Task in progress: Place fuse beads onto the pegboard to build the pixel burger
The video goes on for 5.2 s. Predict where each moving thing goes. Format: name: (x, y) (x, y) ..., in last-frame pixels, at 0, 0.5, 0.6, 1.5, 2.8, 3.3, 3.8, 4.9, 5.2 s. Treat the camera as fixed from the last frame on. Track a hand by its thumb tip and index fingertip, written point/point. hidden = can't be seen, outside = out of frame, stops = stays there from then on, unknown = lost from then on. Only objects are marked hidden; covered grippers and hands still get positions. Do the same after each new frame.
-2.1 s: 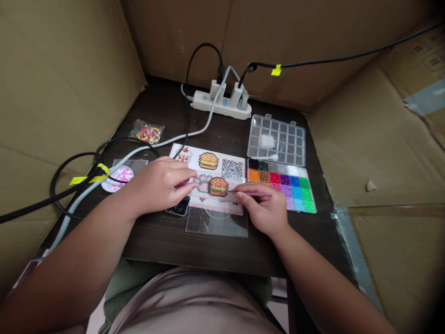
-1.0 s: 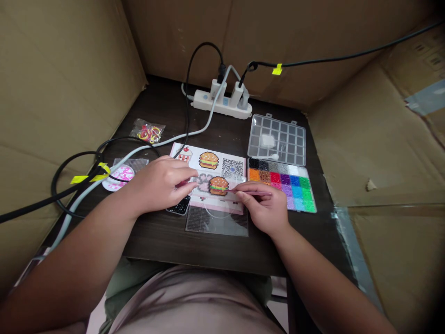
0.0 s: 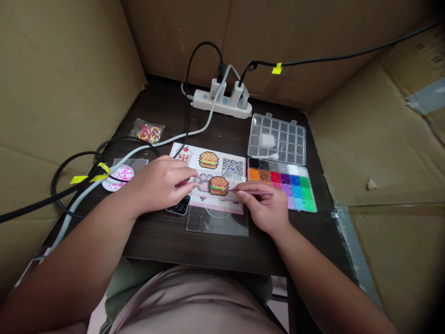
pink tweezers: (249, 193) (249, 193) (249, 193) (252, 194) (252, 192) (252, 192) (252, 191) (293, 183) (293, 183)
left hand: (197, 182)/(197, 179) (197, 182)/(198, 179) (197, 182)/(198, 179) (218, 196)/(222, 191) (198, 174)/(200, 174) (200, 180)/(196, 181) (198, 178)/(193, 182) (190, 176)/(192, 176) (190, 175)/(193, 174)
right hand: (239, 191)/(236, 192) (239, 191)/(236, 192) (239, 191)/(235, 192) (240, 193)/(239, 194) (241, 190)/(238, 192) (240, 191)/(238, 192) (241, 190)/(237, 192) (283, 180)/(281, 182) (283, 179)/(280, 181)

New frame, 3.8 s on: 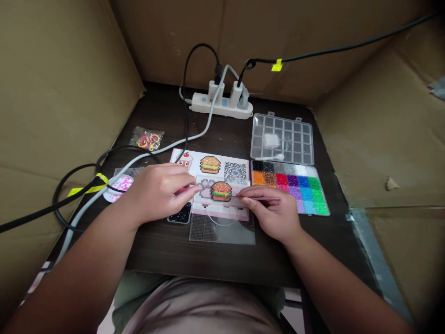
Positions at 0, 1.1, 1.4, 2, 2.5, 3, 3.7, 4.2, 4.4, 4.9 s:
pink tweezers: (257, 198) (302, 187) (301, 186) (301, 187) (300, 187) (299, 187) (286, 195) (258, 198) stops
right hand: (244, 196)/(241, 199) (290, 184)/(287, 186) (290, 183)/(287, 184) (289, 183)/(287, 185) (290, 183)/(286, 184) (289, 182)/(287, 183) (269, 190)/(268, 191) (246, 196)/(243, 197) stops

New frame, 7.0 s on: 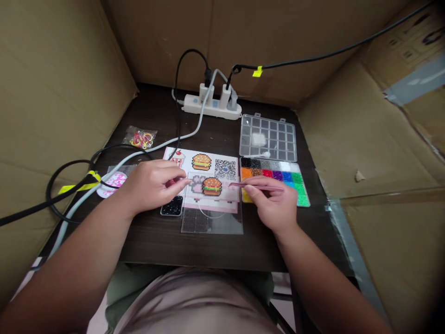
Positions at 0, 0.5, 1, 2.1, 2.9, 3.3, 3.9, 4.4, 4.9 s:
pink tweezers: (256, 186) (315, 191) (295, 201) (292, 200) (291, 200) (290, 200) (290, 201) (289, 200) (282, 201)
right hand: (247, 185)/(245, 184) (295, 185)/(295, 183) (282, 197)/(281, 195) (282, 197)/(282, 195) (282, 197)/(281, 196) (281, 197)/(280, 196) (282, 197)/(281, 195) (282, 196)/(282, 195) (271, 198)/(270, 197)

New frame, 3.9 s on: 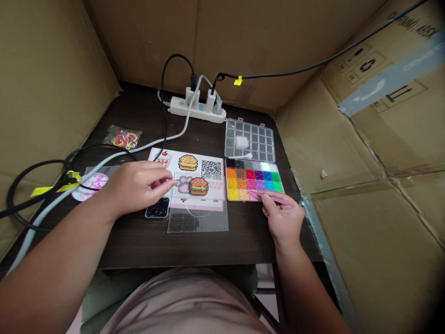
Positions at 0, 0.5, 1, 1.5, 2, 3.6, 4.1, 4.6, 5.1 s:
pink tweezers: (270, 197) (269, 196) (262, 197) (295, 204) (291, 202) (289, 202) (292, 201) (279, 191) (267, 177)
right hand: (262, 194)/(262, 192) (263, 193)/(263, 192) (253, 195)/(252, 194) (285, 196)/(285, 196) (282, 195)/(281, 196) (279, 196)/(278, 196) (281, 195)/(280, 194) (263, 187)/(263, 186) (256, 175)/(255, 176)

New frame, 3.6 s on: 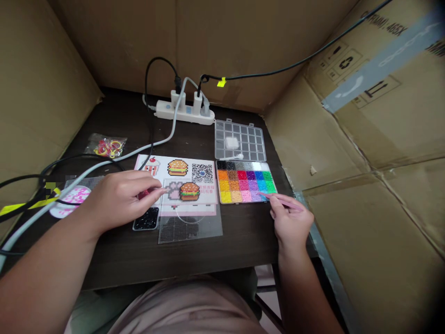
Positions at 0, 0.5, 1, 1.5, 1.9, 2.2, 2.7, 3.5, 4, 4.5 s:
pink tweezers: (281, 201) (284, 200) (270, 192) (258, 177) (260, 181) stops
right hand: (271, 195)/(270, 195) (272, 195)/(272, 194) (254, 189)/(254, 187) (247, 176)/(246, 177) (246, 179)/(248, 179) stops

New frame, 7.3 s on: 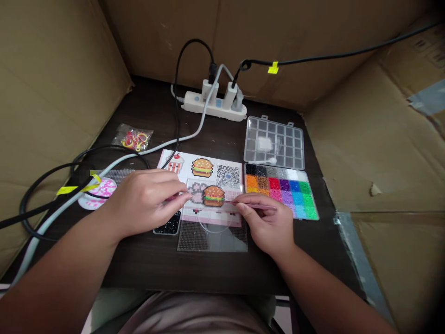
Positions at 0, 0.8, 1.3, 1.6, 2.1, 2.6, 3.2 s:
pink tweezers: (252, 205) (252, 206) (251, 205) (251, 205) (254, 203) (269, 195) (290, 189)
right hand: (239, 202)/(237, 204) (239, 202)/(237, 204) (239, 202)/(236, 205) (239, 202)/(237, 205) (243, 200)/(240, 202) (262, 196)/(262, 192) (301, 184)/(295, 188)

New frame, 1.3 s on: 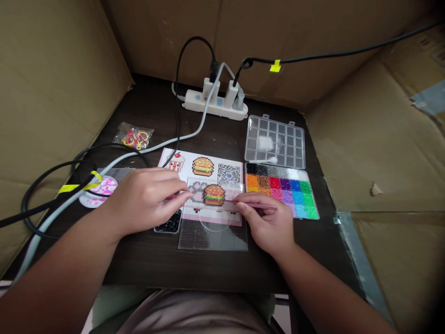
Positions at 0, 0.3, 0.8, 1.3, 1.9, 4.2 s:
pink tweezers: (252, 204) (252, 204) (255, 202) (270, 194) (291, 188) (240, 262)
clear pegboard with bead burger: (213, 214) (213, 214) (213, 214) (213, 214) (213, 214) (212, 226)
right hand: (240, 201)/(237, 204) (240, 201)/(237, 204) (244, 199)/(241, 201) (263, 195)/(263, 191) (302, 183)/(296, 187) (234, 272)/(215, 268)

